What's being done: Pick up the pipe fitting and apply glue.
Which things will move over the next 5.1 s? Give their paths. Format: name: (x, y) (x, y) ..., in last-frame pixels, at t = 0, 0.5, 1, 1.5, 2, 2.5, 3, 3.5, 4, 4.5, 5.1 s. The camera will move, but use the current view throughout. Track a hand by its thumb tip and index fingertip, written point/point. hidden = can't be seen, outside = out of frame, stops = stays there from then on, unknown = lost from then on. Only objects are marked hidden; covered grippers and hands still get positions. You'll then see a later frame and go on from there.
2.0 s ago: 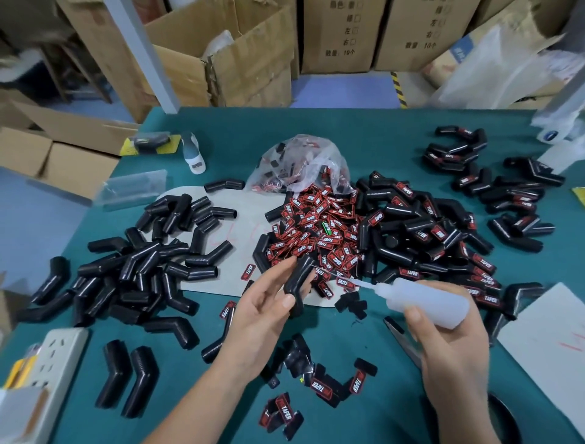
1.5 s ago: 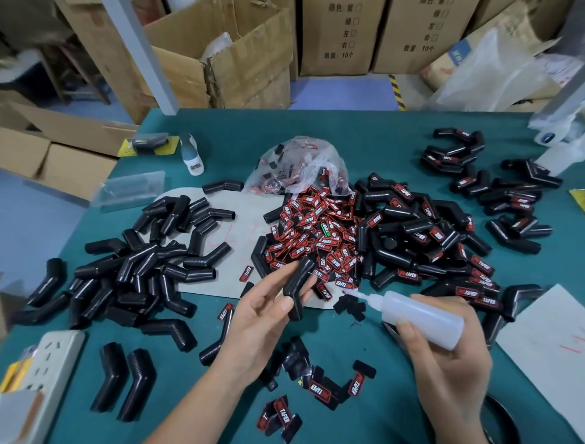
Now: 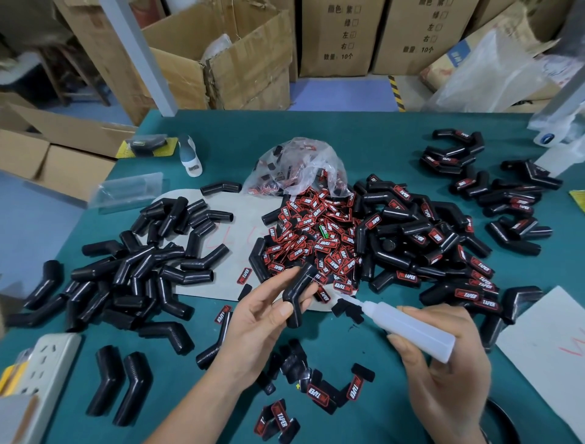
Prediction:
right hand: (407, 327)/(409, 311) (408, 329)/(413, 313) (407, 328)/(411, 313) (411, 329)/(415, 313) (406, 330)/(412, 313) (407, 328)/(411, 313) (410, 328)/(415, 312) (399, 334)/(405, 315) (405, 331)/(410, 313) (398, 334)/(402, 317) (400, 332)/(402, 321)

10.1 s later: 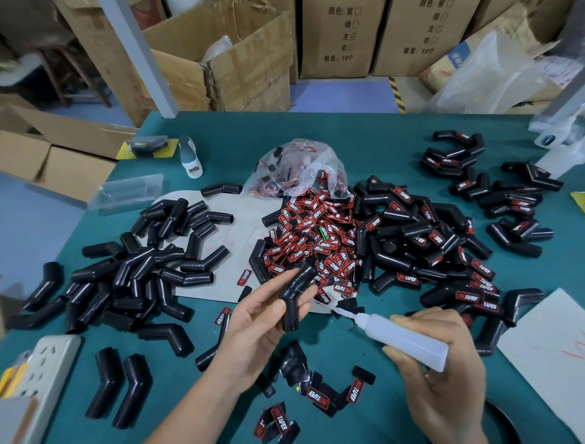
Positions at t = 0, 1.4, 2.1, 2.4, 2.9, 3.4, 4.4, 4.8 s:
white glue bottle with nozzle: (404, 341) (421, 332) (419, 333) (416, 335) (420, 334) (421, 335) (415, 336) (411, 338)
right hand: (398, 337)/(402, 325) (416, 329)/(423, 313) (413, 329)/(416, 314) (410, 332)/(413, 316) (414, 329)/(418, 313) (417, 332)/(420, 314) (409, 332)/(413, 316) (405, 334)/(410, 318)

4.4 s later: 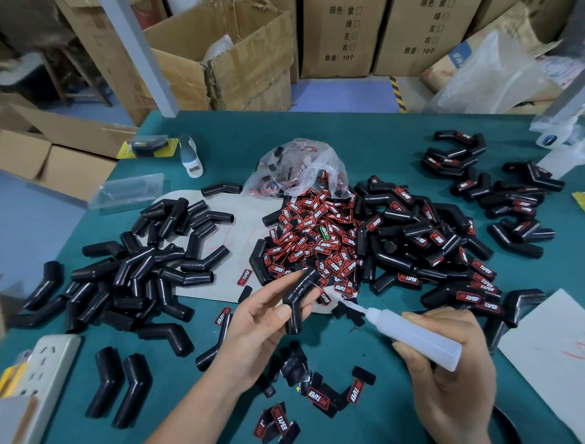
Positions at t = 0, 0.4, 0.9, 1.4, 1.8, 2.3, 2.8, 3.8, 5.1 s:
right hand: (410, 333)/(414, 317) (406, 336)/(412, 319) (410, 334)/(415, 317) (414, 336)/(417, 317) (410, 338)/(413, 319) (404, 337)/(406, 320) (402, 339)/(404, 320) (409, 338)/(414, 319) (421, 335)/(431, 311)

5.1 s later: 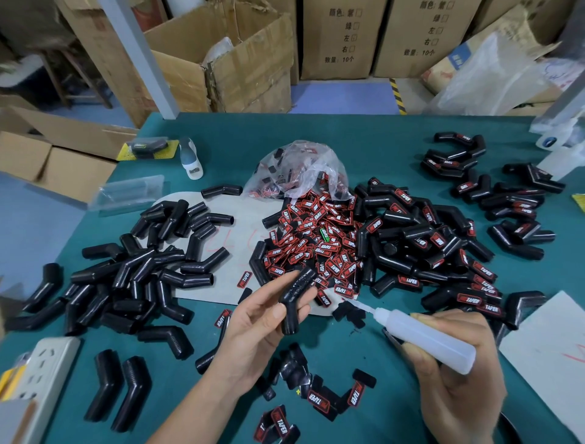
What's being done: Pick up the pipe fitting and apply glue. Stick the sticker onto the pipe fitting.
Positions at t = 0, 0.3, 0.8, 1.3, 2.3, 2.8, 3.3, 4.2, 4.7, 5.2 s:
black angled pipe fitting: (292, 297) (293, 297) (293, 297) (292, 297) (292, 289) (285, 288) (273, 284) (273, 286) (279, 291) (281, 288)
white glue bottle with nozzle: (427, 340) (423, 340) (418, 340) (419, 342) (395, 306) stops
left hand: (289, 304)/(298, 273) (289, 303)/(299, 272) (290, 304)/(299, 272) (290, 302)/(297, 271) (284, 293)/(284, 278) (284, 294)/(286, 275) (281, 288)/(274, 270) (280, 291)/(281, 268) (284, 294)/(288, 270) (287, 298)/(291, 272)
right hand: (422, 338)/(432, 315) (414, 336)/(421, 316) (410, 338)/(413, 319) (414, 336)/(417, 319) (387, 302)/(407, 289) (309, 320)/(316, 287) (296, 313)/(307, 287) (335, 313)/(326, 288) (326, 299)/(328, 299) (319, 304)/(323, 299)

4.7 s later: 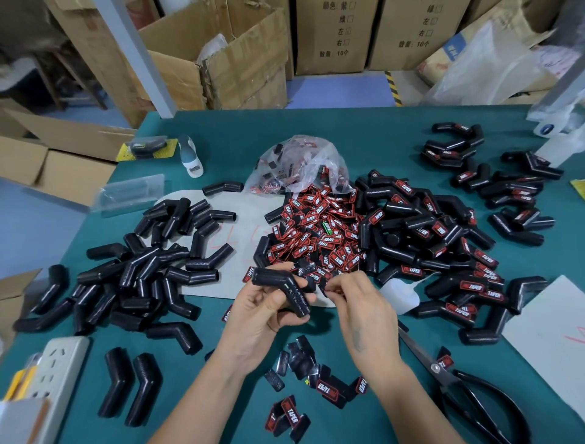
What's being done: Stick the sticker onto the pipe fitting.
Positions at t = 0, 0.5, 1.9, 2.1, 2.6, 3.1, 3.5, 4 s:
black angled pipe fitting: (285, 284) (286, 281) (302, 290) (303, 291) stops
red and black sticker: hidden (325, 293) (321, 308) stops
left hand: (290, 286)/(293, 263) (293, 290)/(296, 265) (303, 292)/(305, 274) (307, 294)/(308, 279) (311, 302)/(309, 280) stops
right hand: (331, 291)/(332, 290) (325, 295)/(328, 290) (323, 308)/(326, 303) stops

